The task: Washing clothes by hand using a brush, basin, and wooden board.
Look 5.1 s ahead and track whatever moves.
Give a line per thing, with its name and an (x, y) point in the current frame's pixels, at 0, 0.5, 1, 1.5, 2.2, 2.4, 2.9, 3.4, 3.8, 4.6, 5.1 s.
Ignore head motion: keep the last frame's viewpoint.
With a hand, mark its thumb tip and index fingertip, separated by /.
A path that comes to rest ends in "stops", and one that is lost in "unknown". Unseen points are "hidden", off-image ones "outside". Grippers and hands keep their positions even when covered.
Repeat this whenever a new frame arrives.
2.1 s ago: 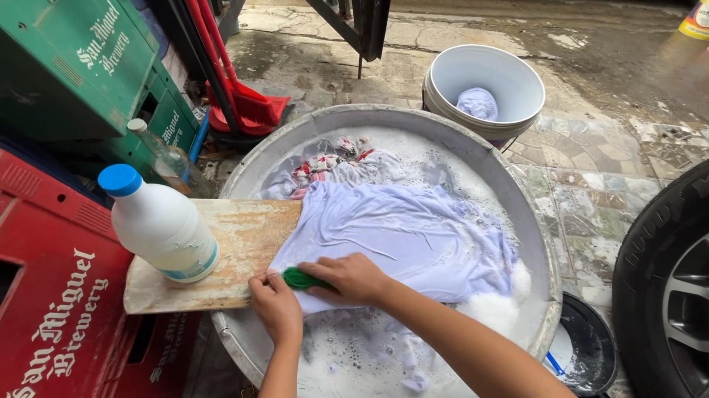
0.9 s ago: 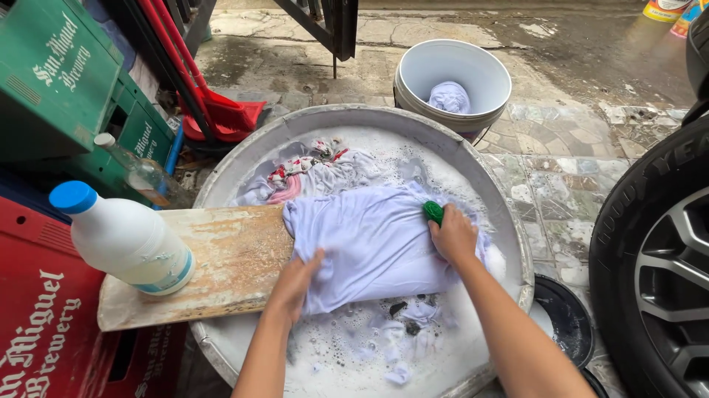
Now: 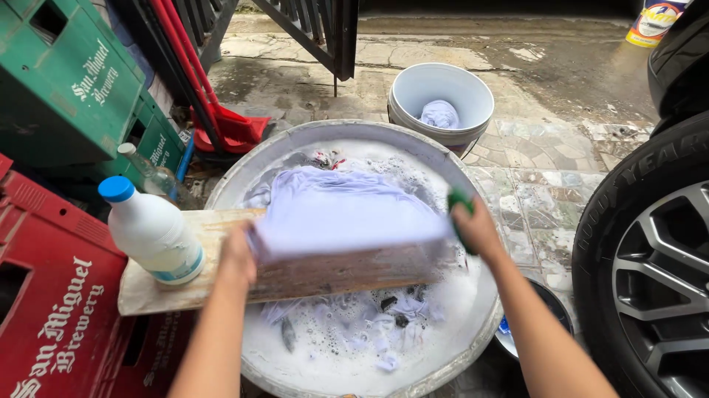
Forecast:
pale lavender shirt: (346, 216) (357, 241) (359, 232) (348, 240) (359, 235) (345, 238) (344, 237) (349, 234) stops
green scrub brush: (461, 210) (350, 323) (329, 304) (412, 230) (284, 267) (373, 233) (361, 225) (349, 249) (301, 275) (409, 217) (399, 246)
left hand: (249, 216)/(261, 216) (276, 266)/(267, 268) (271, 262)/(268, 277) (260, 267)/(258, 275) (267, 275)/(256, 280) (265, 273)/(255, 282) (267, 272)/(256, 282) (264, 271)/(255, 283) (267, 270)/(255, 281) (266, 269)/(256, 279) (256, 271)/(272, 269)
right hand: (456, 208)/(462, 210) (358, 339)/(353, 320) (311, 305)/(316, 298) (401, 234)/(406, 227) (308, 266)/(309, 254) (375, 241)/(374, 229) (365, 228)/(363, 233) (359, 260)/(356, 241) (313, 269)/(314, 250) (402, 224)/(419, 217) (389, 249)/(400, 230)

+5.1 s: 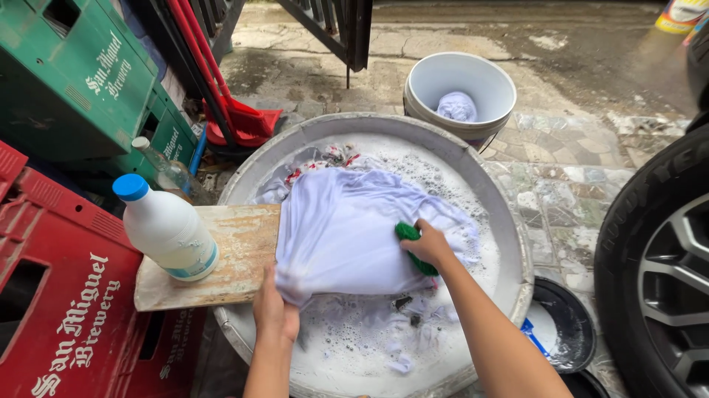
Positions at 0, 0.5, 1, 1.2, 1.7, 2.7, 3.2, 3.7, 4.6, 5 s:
pale lavender shirt: (363, 232) (357, 168) (358, 194) (355, 242) (367, 243) (357, 239) (353, 237) (352, 236) (365, 234) (359, 232)
green scrub brush: (413, 243) (482, 112) (482, 201) (465, 293) (430, 271) (367, 230) (355, 221) (368, 216) (320, 201) (271, 206)
left hand: (267, 266)/(283, 264) (256, 125)/(266, 110) (261, 189)/(257, 195) (285, 295)/(268, 291) (304, 277)/(278, 271) (271, 265)/(274, 272) (262, 272)/(269, 283) (260, 272)/(265, 279) (246, 289)/(252, 291) (244, 290)/(256, 298)
right hand: (402, 246)/(415, 227) (489, 85)/(483, 91) (476, 180)/(477, 178) (445, 281)/(458, 268) (363, 342)/(369, 328) (369, 244)/(372, 232) (358, 235)/(360, 223) (368, 232)/(372, 217) (316, 217)/(316, 204) (273, 227)/(269, 209)

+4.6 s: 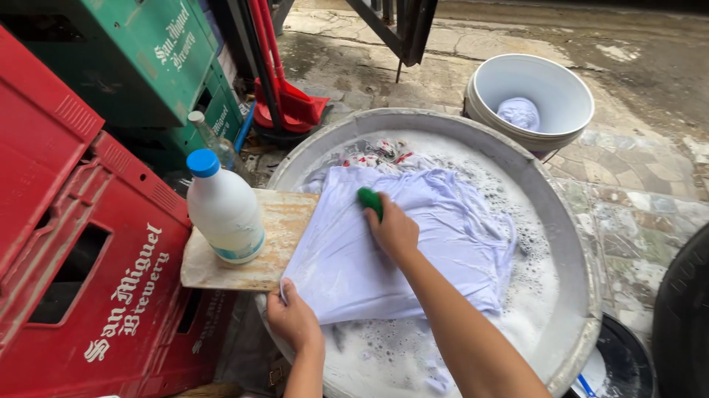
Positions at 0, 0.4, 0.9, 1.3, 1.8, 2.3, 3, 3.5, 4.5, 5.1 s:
pale lavender shirt: (410, 241) (404, 238) (404, 243) (402, 252) (400, 263) (386, 263) (393, 266) (413, 279) (437, 273) (400, 265)
green scrub brush: (370, 201) (321, 201) (471, 219) (404, 232) (491, 264) (401, 247) (502, 249) (519, 265) stops
left hand: (284, 281)/(289, 284) (282, 282)/(292, 292) (288, 256)/(295, 254) (333, 256)/(327, 264) (305, 246)/(319, 246) (289, 255)/(285, 246) (306, 249)/(298, 241) (383, 353)/(388, 333) (441, 263)/(438, 226) (388, 220)/(394, 228)
right hand: (361, 217)/(362, 203) (317, 222)/(314, 203) (465, 224)/(480, 217) (412, 244)/(413, 229) (486, 277)/(502, 270) (409, 254)/(405, 240) (502, 259)/(512, 241) (436, 340)/(419, 329) (436, 178)/(429, 153) (405, 197)/(397, 207)

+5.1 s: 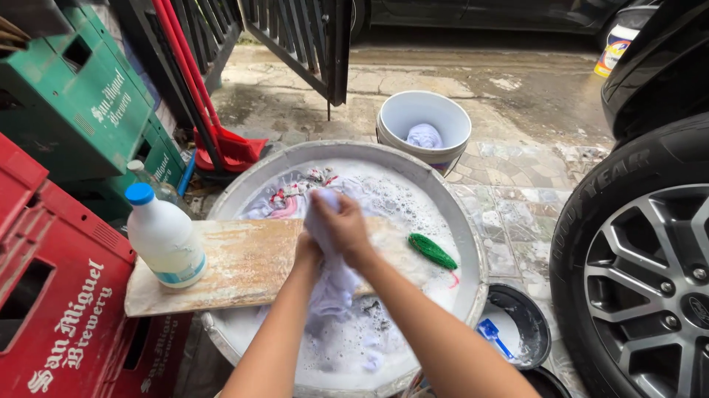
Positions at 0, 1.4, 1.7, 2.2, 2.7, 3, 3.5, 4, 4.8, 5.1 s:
pale lavender shirt: (330, 260) (342, 268) (348, 248) (297, 211) (317, 245) (323, 246) (344, 234) (349, 275) (339, 310) (335, 299)
left hand: (322, 228)/(330, 234) (328, 214)/(341, 221) (356, 263)/(362, 268) (270, 195)/(292, 184) (310, 205)/(327, 214) (313, 210)/(325, 217) (314, 225)/(333, 234) (325, 223)/(330, 233) (329, 340)/(324, 320) (331, 356)/(329, 347)
right hand: (314, 197)/(311, 207) (344, 182)/(326, 185) (350, 156)/(345, 191) (330, 239)/(337, 224) (321, 189)/(320, 172) (305, 190)/(320, 185) (363, 188)/(360, 176) (380, 214)/(364, 247) (365, 355)/(349, 324) (365, 355)/(358, 344)

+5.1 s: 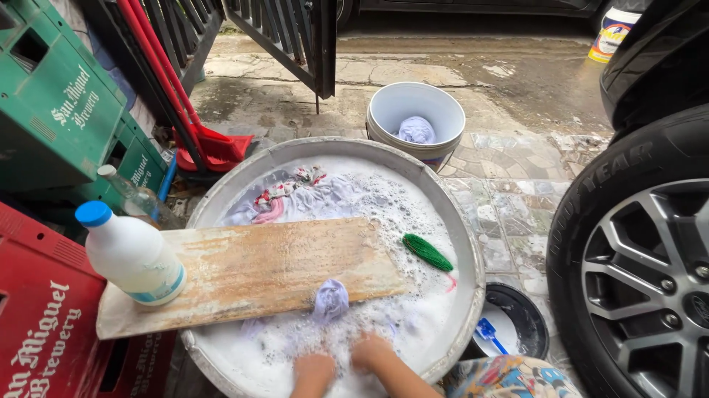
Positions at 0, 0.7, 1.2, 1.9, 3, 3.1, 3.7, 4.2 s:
pale lavender shirt: (330, 304) (335, 289) (355, 296) (335, 287) (319, 290) (321, 277) (341, 279) (309, 262)
left hand: (326, 363)/(324, 354) (358, 315)/(347, 263) (370, 344)/(348, 293) (281, 288)/(327, 270) (361, 274)/(366, 275) (363, 273)/(367, 276) (367, 303)/(357, 285) (330, 240)/(333, 267)
right hand: (362, 362)/(354, 350) (342, 252)/(326, 248) (372, 294)/(357, 320) (371, 281)/(339, 285) (320, 312)/(323, 302) (311, 329)/(313, 321) (295, 348)/(291, 333) (319, 316)/(324, 295)

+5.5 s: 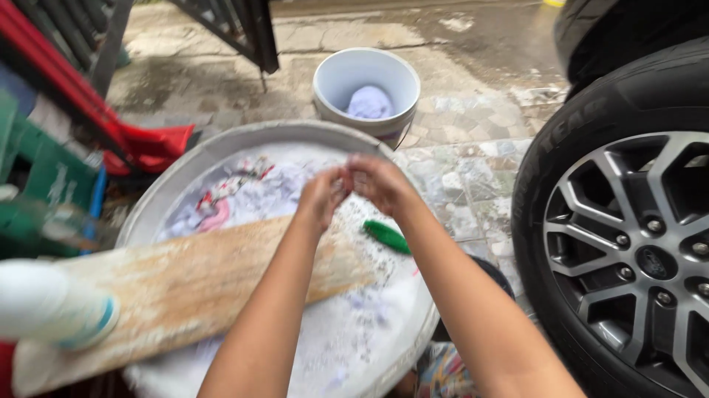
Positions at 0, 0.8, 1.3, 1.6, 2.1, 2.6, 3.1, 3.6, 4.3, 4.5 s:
small white and black sock: hidden hidden hidden hidden (287, 323) (285, 294) (272, 318) (265, 322) (283, 321) (281, 320)
left hand: (336, 168)/(344, 169) (283, 390)/(282, 347) (259, 377)/(268, 346) (287, 381)/(283, 342) (302, 354)/(290, 337) (262, 306)/(259, 302) (265, 303)/(272, 306) (229, 321)/(242, 318) (257, 315)/(270, 303) (254, 317)/(273, 305)
right hand: (355, 161)/(346, 161) (303, 328)/(302, 316) (332, 319)/(321, 315) (324, 353)/(305, 330) (276, 312)/(287, 288) (284, 283)/(283, 279) (281, 316)/(288, 307) (284, 314)/(282, 317) (292, 325)/(293, 317) (303, 297)/(289, 303)

